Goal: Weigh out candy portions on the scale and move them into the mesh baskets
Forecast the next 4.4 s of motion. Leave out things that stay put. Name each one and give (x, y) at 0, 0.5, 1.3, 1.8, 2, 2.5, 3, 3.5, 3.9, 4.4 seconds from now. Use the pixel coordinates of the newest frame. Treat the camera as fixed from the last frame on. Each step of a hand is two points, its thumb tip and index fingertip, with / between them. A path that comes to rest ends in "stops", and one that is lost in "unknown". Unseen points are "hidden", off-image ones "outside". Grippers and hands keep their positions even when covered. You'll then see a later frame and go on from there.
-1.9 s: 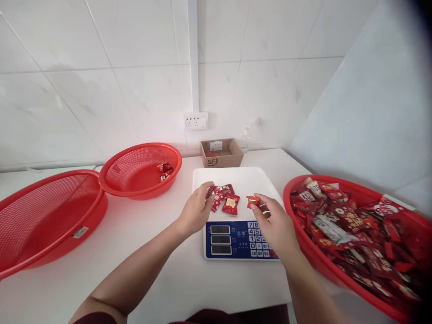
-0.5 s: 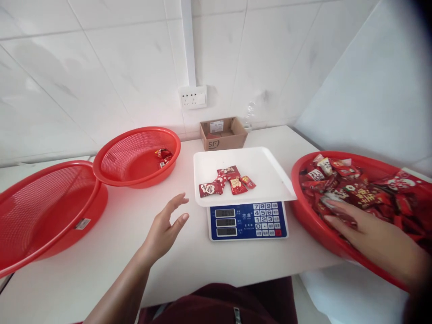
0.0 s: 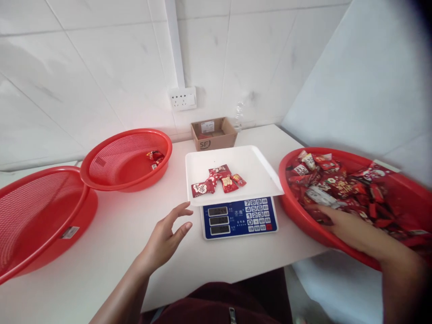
red candy packet with round white logo: (200, 189) (200, 189) (202, 186) (201, 183) (200, 182) stops
red candy packet with white label: hidden hidden hidden hidden hidden hidden hidden (243, 173) (232, 184) (232, 184)
left hand: (189, 220)/(189, 203) (188, 222)/(188, 205) (198, 188)/(206, 182) (230, 202)/(228, 169) (224, 199)/(218, 167) (178, 216)/(175, 193) (184, 223)/(182, 200) (190, 229)/(191, 204) (170, 222)/(172, 205) (186, 223)/(188, 209)

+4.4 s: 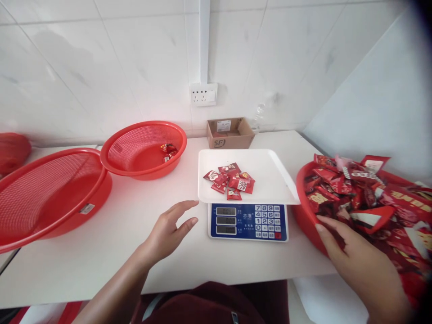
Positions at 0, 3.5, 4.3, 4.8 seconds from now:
small red mesh basket: (144, 149) (119, 195) (123, 175) (123, 175)
red candy packet with round white logo: (211, 176) (211, 176) (197, 162) (189, 153)
left hand: (195, 216)/(197, 203) (87, 167)/(79, 158) (230, 195)/(234, 173) (185, 158)/(195, 150)

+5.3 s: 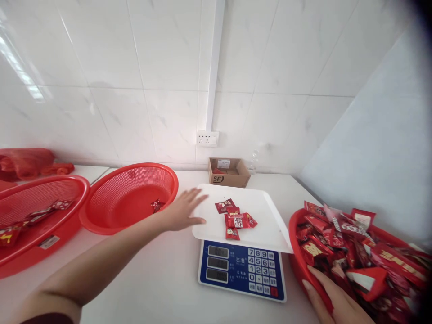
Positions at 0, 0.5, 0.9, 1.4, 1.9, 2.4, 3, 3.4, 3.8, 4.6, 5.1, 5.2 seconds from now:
red candy packet with white label: (236, 221) (247, 223) (243, 213) (204, 216) (170, 218) (139, 220) stops
large red snack packet: hidden hidden hidden hidden hidden hidden (239, 211) (215, 217) (214, 221) (217, 214) (221, 212) (221, 212)
red and white candy packet: hidden hidden hidden hidden hidden (372, 272) (253, 214) (238, 211) (222, 222) (231, 219) (238, 216) (238, 216)
left hand: (205, 221)/(207, 196) (256, 234)/(252, 221) (249, 217)/(243, 211) unknown
right hand: (310, 288)/(305, 266) (311, 289)/(305, 268) (312, 286)/(307, 268) (310, 283)/(305, 267) (359, 283)/(357, 260) (372, 277)/(363, 250) (247, 218)/(252, 201) (240, 214)/(237, 201) (223, 228)/(219, 215) (228, 219)/(225, 212) (352, 266)/(351, 251) (385, 288)/(391, 273)

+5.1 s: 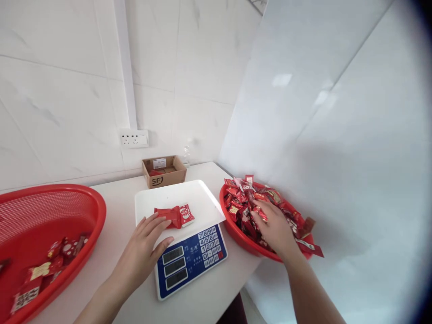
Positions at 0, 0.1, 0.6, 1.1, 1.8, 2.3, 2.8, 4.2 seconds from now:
red candy packet with gold label: hidden hidden (263, 216) (210, 210) (192, 220) (192, 220) (192, 220) (191, 227)
right hand: (252, 212)/(250, 203) (264, 216)/(264, 206) (272, 208)/(269, 207) (220, 195)/(215, 192) (266, 200)/(260, 196) (260, 200)/(258, 198) (266, 198)/(264, 200) (186, 232)/(180, 225)

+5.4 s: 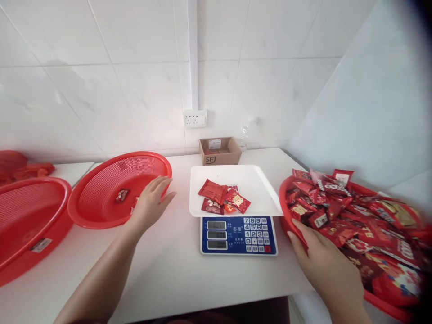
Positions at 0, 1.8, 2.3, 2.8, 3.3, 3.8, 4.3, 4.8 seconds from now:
small red mesh basket: (119, 189) hidden (156, 169) stops
large red snack packet: (213, 191) (213, 191) (213, 191) (213, 191) (223, 192) (173, 158) (164, 180) (164, 180)
red candy packet with gold label: (240, 202) (240, 202) (240, 202) (240, 202) (240, 202) (240, 202) (240, 202) (250, 201)

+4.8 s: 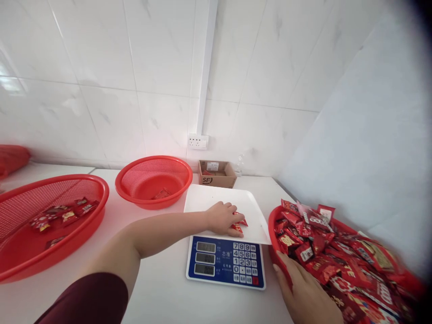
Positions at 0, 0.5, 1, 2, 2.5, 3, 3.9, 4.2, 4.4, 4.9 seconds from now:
red candy packet with gold label: (240, 223) (218, 192) hidden hidden hidden hidden hidden hidden hidden hidden
small red candy with gold lettering: hidden hidden hidden hidden hidden hidden hidden hidden (337, 257) (234, 215)
left hand: (244, 238)/(241, 220) (217, 196)/(219, 192) (178, 180)/(174, 175) outside (233, 315)/(239, 321) outside outside outside outside (225, 290)/(235, 294)
right hand: (278, 268)/(277, 253) (277, 267)/(277, 254) (279, 267)/(277, 254) (362, 315)/(361, 286) (368, 311)/(356, 286) (372, 320)/(356, 283) (357, 286)/(349, 276) (317, 260)/(322, 244) (339, 262)/(336, 242) (256, 216)/(258, 196)

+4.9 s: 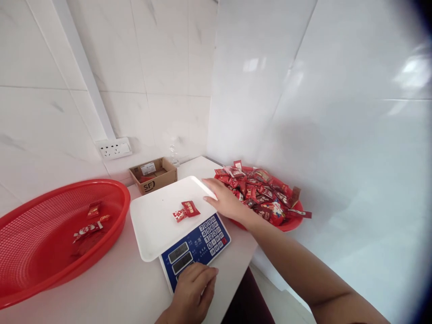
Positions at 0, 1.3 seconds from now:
right hand: (206, 196)/(200, 179) (249, 176)/(250, 175)

